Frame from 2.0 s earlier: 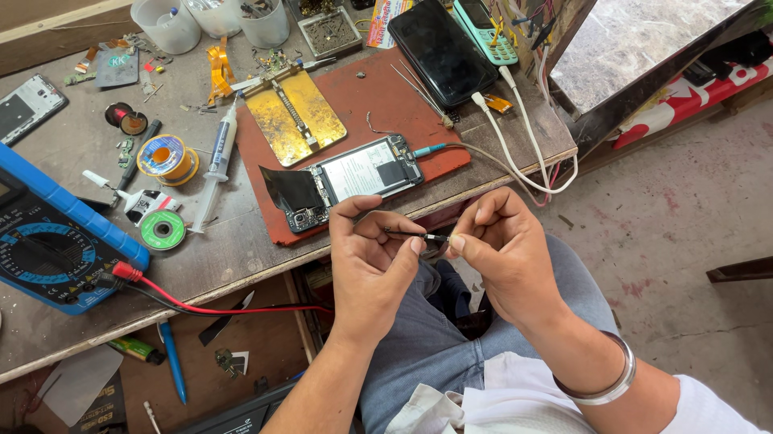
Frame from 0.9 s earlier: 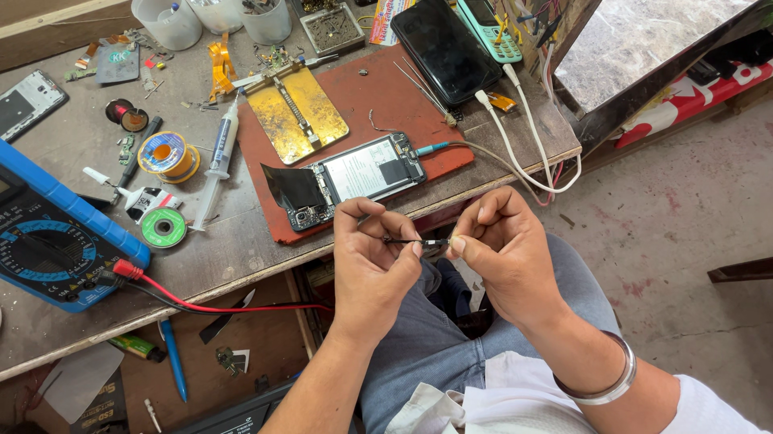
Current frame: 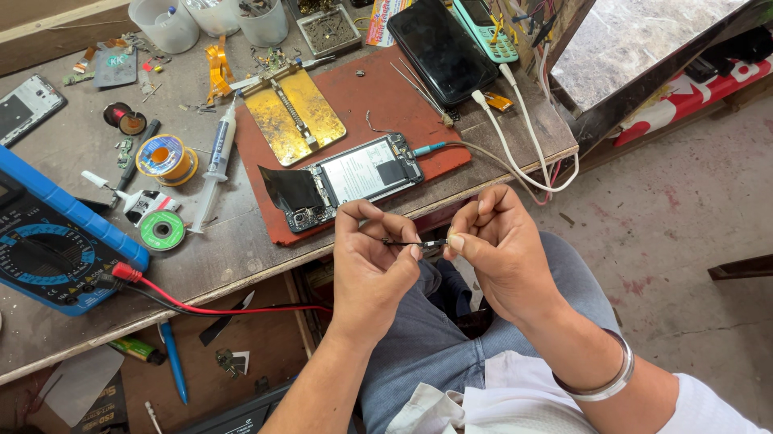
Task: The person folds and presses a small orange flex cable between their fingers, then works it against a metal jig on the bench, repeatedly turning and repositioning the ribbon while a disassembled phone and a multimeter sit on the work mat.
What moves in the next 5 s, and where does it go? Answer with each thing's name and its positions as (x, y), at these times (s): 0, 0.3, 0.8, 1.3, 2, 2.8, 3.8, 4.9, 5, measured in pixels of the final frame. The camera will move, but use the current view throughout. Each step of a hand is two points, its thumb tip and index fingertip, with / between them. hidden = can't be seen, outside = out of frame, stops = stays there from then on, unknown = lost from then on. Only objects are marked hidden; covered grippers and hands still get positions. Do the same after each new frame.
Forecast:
small black flex cable: (425, 244) (425, 253) (426, 243) (448, 251) (470, 235) (266, 123) outside hidden hidden
left hand: (419, 250)/(382, 215) (418, 259)/(378, 231) (412, 253)/(377, 207) (389, 272)/(360, 243) (401, 274)/(389, 256) (451, 268)/(436, 255) (470, 220)/(463, 225) (397, 232)/(391, 219) (336, 186)/(333, 167)
right hand: (456, 240)/(482, 210) (456, 248)/(484, 218) (456, 243)/(482, 215) (480, 261)/(500, 234) (502, 248)/(525, 217) (270, 116)/(279, 95) outside (396, 137)/(398, 142) (394, 141)/(398, 140)

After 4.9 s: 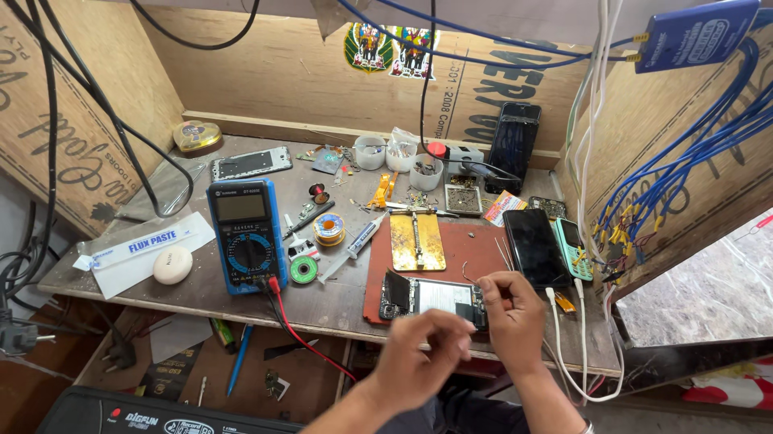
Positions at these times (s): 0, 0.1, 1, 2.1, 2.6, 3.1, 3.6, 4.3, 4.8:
orange flex ribbon cable: hidden hidden hidden (419, 339) (404, 335) (396, 327) (395, 326) (404, 330) (411, 342)
disassembled phone with raised black flap: (437, 300) (437, 300) (437, 300) (436, 309) (438, 312) (488, 262) (479, 250) (472, 247) (478, 257)
left hand: (464, 342)/(464, 332) (441, 293)/(444, 282) (337, 137)/(338, 140) (424, 367)/(425, 366) (413, 359)/(407, 354) (403, 348)/(399, 342) (401, 343)/(397, 339) (397, 358)/(396, 354) (398, 374)/(396, 367)
right hand: (486, 281)/(485, 285) (483, 283)/(485, 284) (479, 315)/(484, 309) (453, 327)/(459, 284) (452, 344)/(454, 297) (485, 293)/(524, 260) (469, 271)/(509, 247) (464, 271)/(479, 267) (416, 328)/(409, 324)

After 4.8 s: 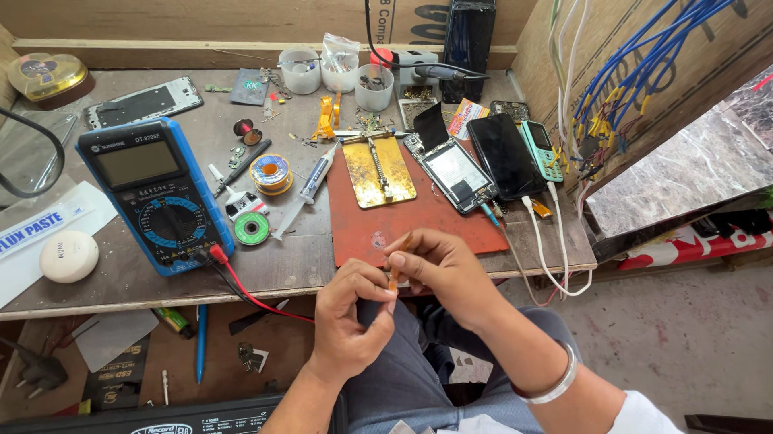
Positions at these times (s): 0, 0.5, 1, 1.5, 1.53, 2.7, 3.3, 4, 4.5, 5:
orange flex ribbon cable: (395, 272) (399, 240) (389, 230) (391, 231) (391, 230) (397, 220) (403, 225) stops
left hand: (388, 307)/(386, 301) (388, 257)/(386, 243) (366, 241)/(367, 228) (368, 238)/(355, 227) (369, 237)/(356, 226) (377, 227)/(355, 211) (380, 230)/(365, 211) (369, 225)/(368, 214) (383, 237)/(363, 205) (378, 236)/(353, 195)
right hand: (398, 257)/(388, 254) (415, 232)/(416, 222) (424, 227)/(411, 214) (427, 223)/(420, 212) (427, 222)/(421, 211) (430, 227)/(425, 201) (430, 228)/(430, 208) (435, 215)/(441, 209) stops

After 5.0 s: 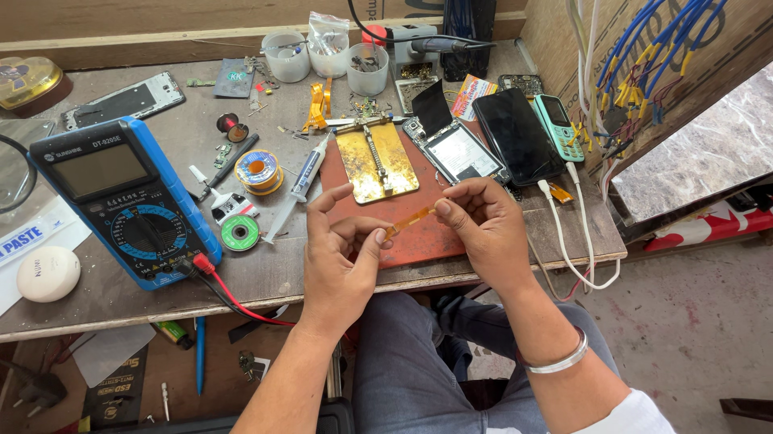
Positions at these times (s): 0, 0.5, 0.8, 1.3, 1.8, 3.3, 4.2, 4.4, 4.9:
orange flex ribbon cable: (408, 221) (412, 226) (406, 230) (396, 231) (391, 235) (391, 231) (389, 229) (386, 232) (391, 227)
left hand: (381, 233)/(351, 190) (395, 241)/(388, 222) (393, 236)/(388, 231) (383, 233)/(370, 225) (378, 234)/(356, 225) (373, 231)/(362, 226) (366, 229)/(351, 225) (365, 230)/(336, 235) (369, 224)/(350, 232)
right hand: (443, 205)/(449, 198) (438, 209)/(444, 202) (433, 218)/(440, 207) (434, 224)/(435, 216) (420, 246)/(415, 231) (425, 226)/(431, 213) (425, 224)/(433, 210) (420, 232)/(428, 216) (424, 221)/(428, 210)

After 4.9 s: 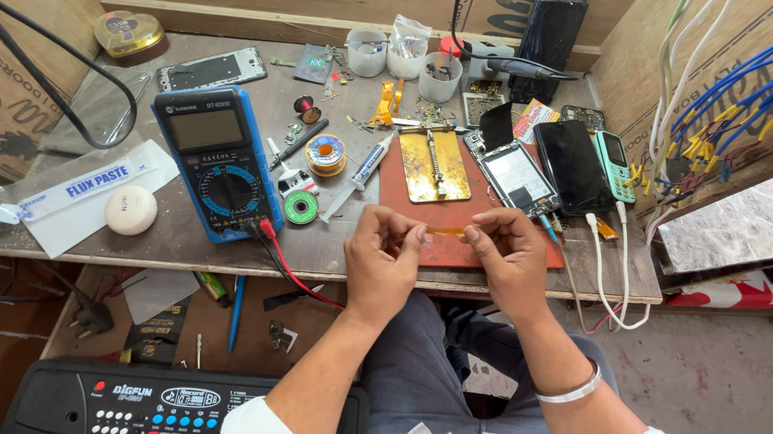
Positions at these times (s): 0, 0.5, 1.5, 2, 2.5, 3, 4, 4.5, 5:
orange flex ribbon cable: (440, 231) (448, 237) stops
disassembled phone with raised black flap: (513, 176) (513, 176) (513, 176) (514, 173) (509, 172) (535, 165) (506, 181) stops
gray charging cable with blue plug: (563, 252) (563, 252) (563, 252) (563, 252) hidden hidden hidden (565, 298) (551, 267)
left hand: (421, 225)/(402, 229) (436, 246)/(433, 232) (434, 246)/(434, 238) stops
right hand: (471, 232)/(476, 222) (479, 233)/(481, 225) (612, 234)/(614, 225) (524, 201)/(542, 164) (502, 211)/(529, 166) (528, 203)/(582, 175) (494, 213)/(551, 188) (515, 201)/(550, 186) (619, 209)/(628, 200)

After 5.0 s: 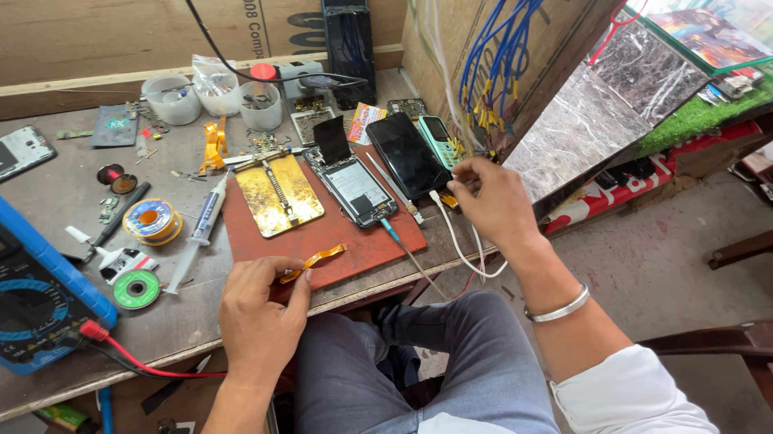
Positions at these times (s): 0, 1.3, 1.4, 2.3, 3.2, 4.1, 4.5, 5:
black smartphone: (407, 154) (399, 133) (399, 133) (397, 136) stops
white charging cable: (457, 241) (475, 237) (475, 239) (512, 241) (474, 216) stops
left hand: (304, 274)/(298, 270) (306, 274)/(298, 268) (305, 274)/(297, 269) (306, 274)/(298, 269) (311, 275)/(309, 263) (295, 257)/(296, 250) (300, 260)/(295, 253) (292, 203)/(262, 196)
right hand: (452, 182)/(457, 172) (450, 153)/(453, 150) (446, 161)/(450, 157) (427, 191)/(433, 190) (363, 262)/(359, 256) (357, 200)/(353, 213) (328, 245)/(325, 235) (333, 251)/(329, 243)

